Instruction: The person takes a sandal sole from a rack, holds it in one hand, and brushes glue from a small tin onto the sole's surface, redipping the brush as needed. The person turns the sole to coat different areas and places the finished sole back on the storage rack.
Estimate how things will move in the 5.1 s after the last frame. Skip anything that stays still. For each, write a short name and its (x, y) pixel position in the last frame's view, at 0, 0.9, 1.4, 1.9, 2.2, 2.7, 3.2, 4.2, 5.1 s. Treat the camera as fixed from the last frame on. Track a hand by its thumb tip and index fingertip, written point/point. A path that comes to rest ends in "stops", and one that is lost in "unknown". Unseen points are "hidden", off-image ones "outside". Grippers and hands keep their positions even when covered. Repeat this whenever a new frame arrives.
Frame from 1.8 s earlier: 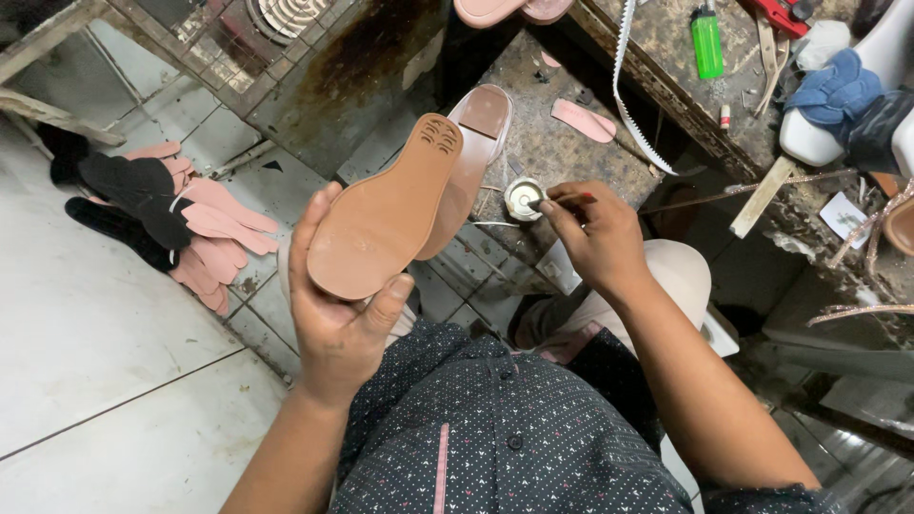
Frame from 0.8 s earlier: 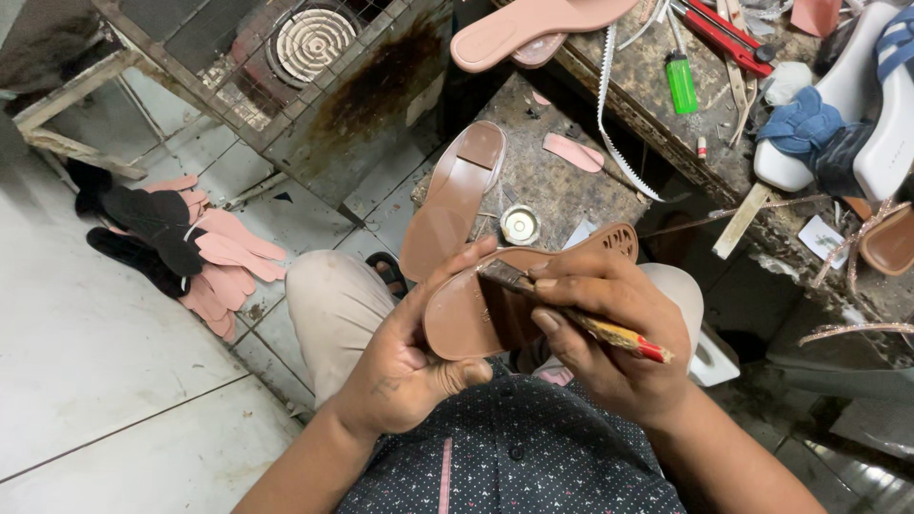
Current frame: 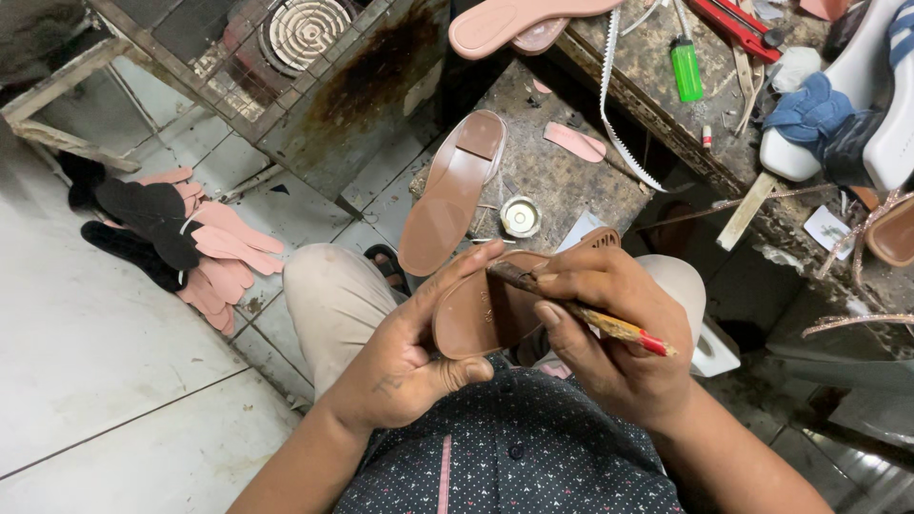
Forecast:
brown sandal sole with heel holes: (520, 298) (519, 294) (521, 284) (519, 279) (516, 280) (514, 290) (510, 295) (509, 310) (426, 301)
glue brush with red-tipped handle: (581, 310) (586, 287) (575, 297) (559, 321) (550, 333) (535, 353) (539, 361) (555, 362) (551, 209)
left hand: (489, 381)/(485, 257) (495, 376)/(487, 250) (502, 371)/(488, 248) (507, 370)/(489, 244) (507, 370)/(487, 244) (504, 372)/(486, 244) (480, 363)/(471, 240) (459, 365)/(472, 240) (342, 311)/(359, 228)
right hand: (545, 311)/(550, 282) (544, 284)/(562, 263) (533, 295)/(557, 272) (518, 323)/(537, 290) (510, 334)/(529, 301) (493, 353)/(508, 316) (505, 356)/(506, 322) (518, 366)/(523, 334) (539, 219)/(544, 207)

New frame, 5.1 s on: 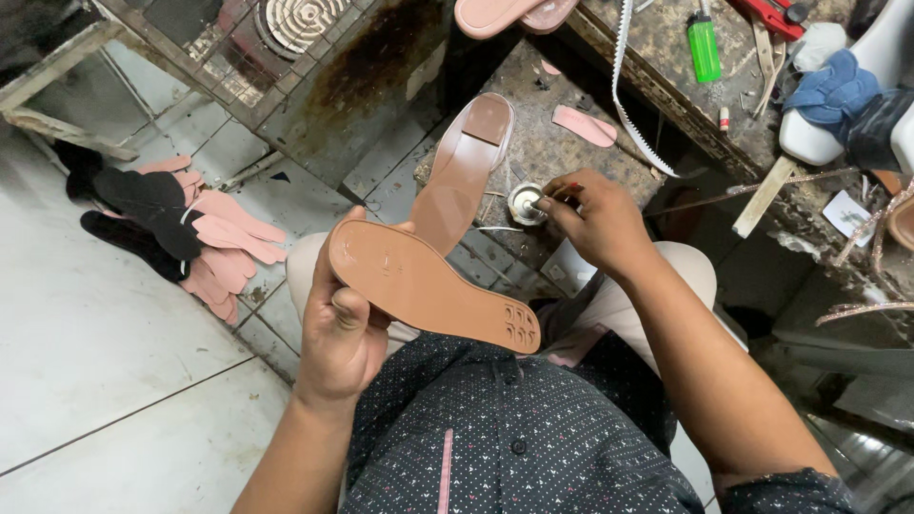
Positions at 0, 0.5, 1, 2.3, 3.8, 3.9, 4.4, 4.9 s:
brown sandal sole with heel holes: (428, 291) (452, 291) (507, 302) (495, 312) (486, 272) (484, 273) (478, 288) (475, 295)
glue brush with red-tipped handle: (557, 196) (567, 210) (596, 251) (544, 304) (576, 187) (571, 194) (540, 234) (547, 231)
left hand: (342, 301)/(359, 215) (356, 279)/(384, 204) (425, 287)/(441, 196) (445, 312)/(474, 210) (430, 175)/(481, 121) (431, 174)/(484, 121) (424, 171)/(486, 125) (429, 173)/(505, 147)
right hand: (544, 206)/(550, 194) (552, 212)/(559, 201) (570, 272)/(567, 239) (496, 299)/(515, 266) (529, 182)/(554, 152) (522, 188)/(547, 157) (500, 225)/(521, 189) (510, 217)/(527, 187)

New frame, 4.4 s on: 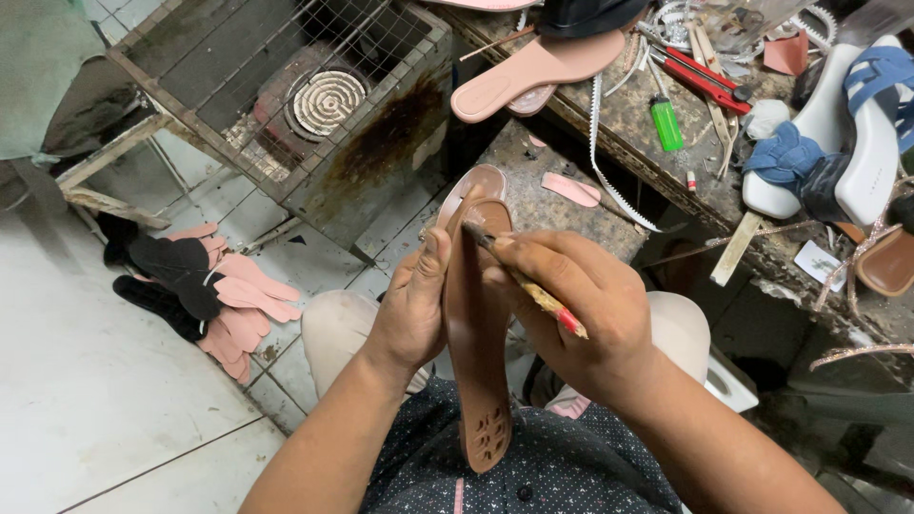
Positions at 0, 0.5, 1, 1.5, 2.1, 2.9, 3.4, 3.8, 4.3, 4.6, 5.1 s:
brown sandal sole with heel holes: (478, 334) (475, 340) (472, 343) (473, 350) (470, 363) (468, 360) (469, 355) (460, 342) (441, 334) (411, 337) (438, 356)
glue brush with red-tipped handle: (527, 283) (533, 280) (548, 280) (553, 267) (553, 307) (548, 294) (549, 277) (562, 252) (546, 251) (556, 253) (609, 295)
left hand: (430, 233)/(482, 194) (434, 235)/(499, 212) (432, 229)/(487, 204) (431, 225)/(498, 229) (441, 230)/(500, 205) (447, 229)/(501, 203) (446, 232)/(498, 207) (412, 246)/(479, 252) (404, 335)/(457, 320) (364, 326)/(408, 283) (389, 345)/(438, 291)
right hand: (494, 277)/(509, 246) (503, 270)/(514, 245) (507, 279)/(528, 253) (515, 277)/(528, 247) (516, 313)/(521, 281) (514, 289)/(515, 260) (515, 270)/(522, 241) (532, 261)/(538, 244) (533, 259)/(540, 254) (540, 260)/(548, 254) (587, 307)/(583, 288)

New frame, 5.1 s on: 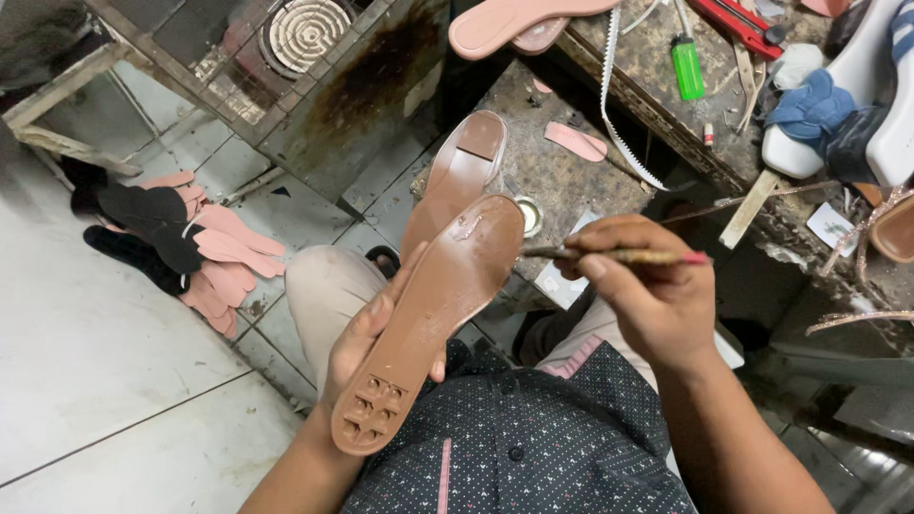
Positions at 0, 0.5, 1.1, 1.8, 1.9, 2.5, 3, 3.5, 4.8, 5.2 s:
brown sandal sole with heel holes: (428, 317) (443, 332) (443, 333) (436, 336) (435, 337) (435, 334) (434, 327) (448, 328) stops
glue brush with red-tipped handle: (614, 256) (572, 290) (575, 287) (571, 288) (566, 290) (532, 320) (605, 241) (534, 294) (618, 312) (520, 270)
left hand: (376, 305)/(429, 249) (394, 323)/(451, 266) (403, 326)/(454, 275) (398, 324)/(453, 273) (398, 324)/(453, 273) (401, 319)/(452, 275) (394, 312)/(451, 262) (414, 310)/(462, 264) (407, 307)/(465, 256) (408, 315)/(464, 268)
right hand: (589, 268)/(586, 247) (538, 291)/(544, 260) (542, 285)/(551, 256) (539, 286)/(545, 257) (532, 289)/(538, 261) (501, 318)/(503, 288) (572, 240)/(581, 223) (506, 296)/(516, 276) (567, 302)/(558, 287) (503, 294)/(511, 219)

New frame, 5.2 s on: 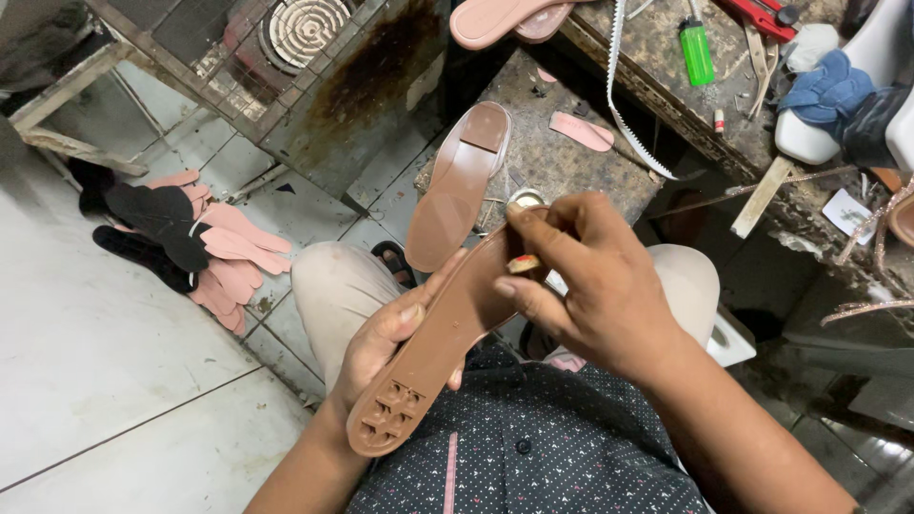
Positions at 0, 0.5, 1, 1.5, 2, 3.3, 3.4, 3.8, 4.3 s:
brown sandal sole with heel holes: (447, 326) (436, 286) (428, 263) (418, 251) (477, 248) (499, 257) stops
glue brush with red-tipped handle: (526, 263) (550, 282) (557, 206) (561, 208) (610, 256) (568, 300) (569, 293) (532, 343) (566, 261)
left hand: (413, 310)/(469, 262) (397, 270)/(438, 260) (372, 290)/(418, 275) (345, 287)/(390, 245) (377, 280)/(441, 251) (402, 294)/(467, 256) (403, 297)/(467, 259) (406, 291)/(468, 253) (417, 299)/(470, 251)
right hand: (508, 288)/(515, 211) (527, 272)/(512, 234) (542, 211)/(551, 199) (544, 215)/(551, 202) (588, 273)/(585, 247) (535, 298)/(539, 269) (534, 289)/(538, 259) (495, 339)/(496, 310) (531, 260)/(549, 239)

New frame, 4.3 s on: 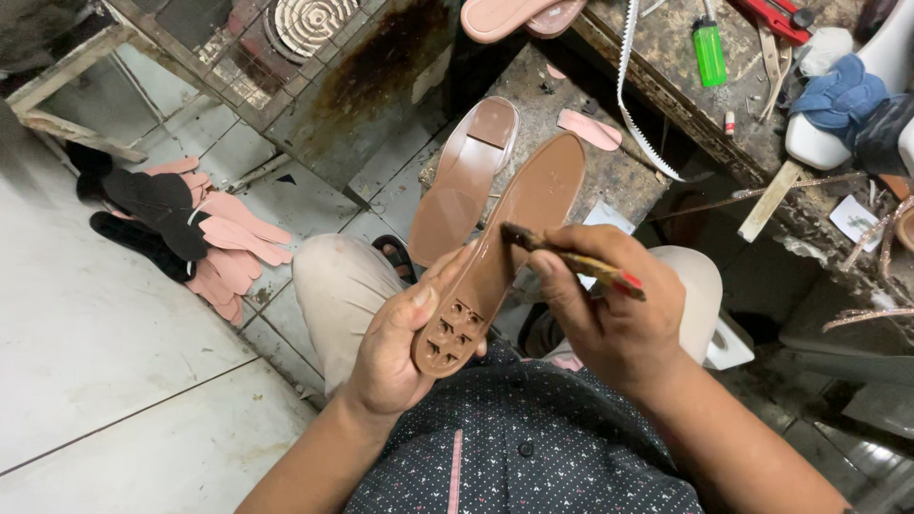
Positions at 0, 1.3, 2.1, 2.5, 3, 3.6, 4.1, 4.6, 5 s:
brown sandal sole with heel holes: (506, 251) (520, 220) (530, 239) (524, 234) (528, 231) (528, 236) stops
glue brush with red-tipped handle: (574, 261) (561, 330) (578, 300) (564, 325) (562, 346) (557, 339) (536, 377) (549, 365) (531, 387)
left hand: (422, 295)/(475, 249) (465, 279)/(495, 223) (448, 278)/(496, 240) (453, 275)/(495, 231) (444, 267)/(495, 230) (445, 275)/(496, 238) (444, 268)/(498, 233) stops
right hand: (539, 260)/(558, 239) (520, 328)/(542, 307) (539, 304)/(554, 278) (519, 327)/(538, 296) (517, 337)/(541, 310) (517, 332)/(533, 298) (503, 360)/(510, 330) (509, 348)/(518, 321) (493, 367)/(499, 342)

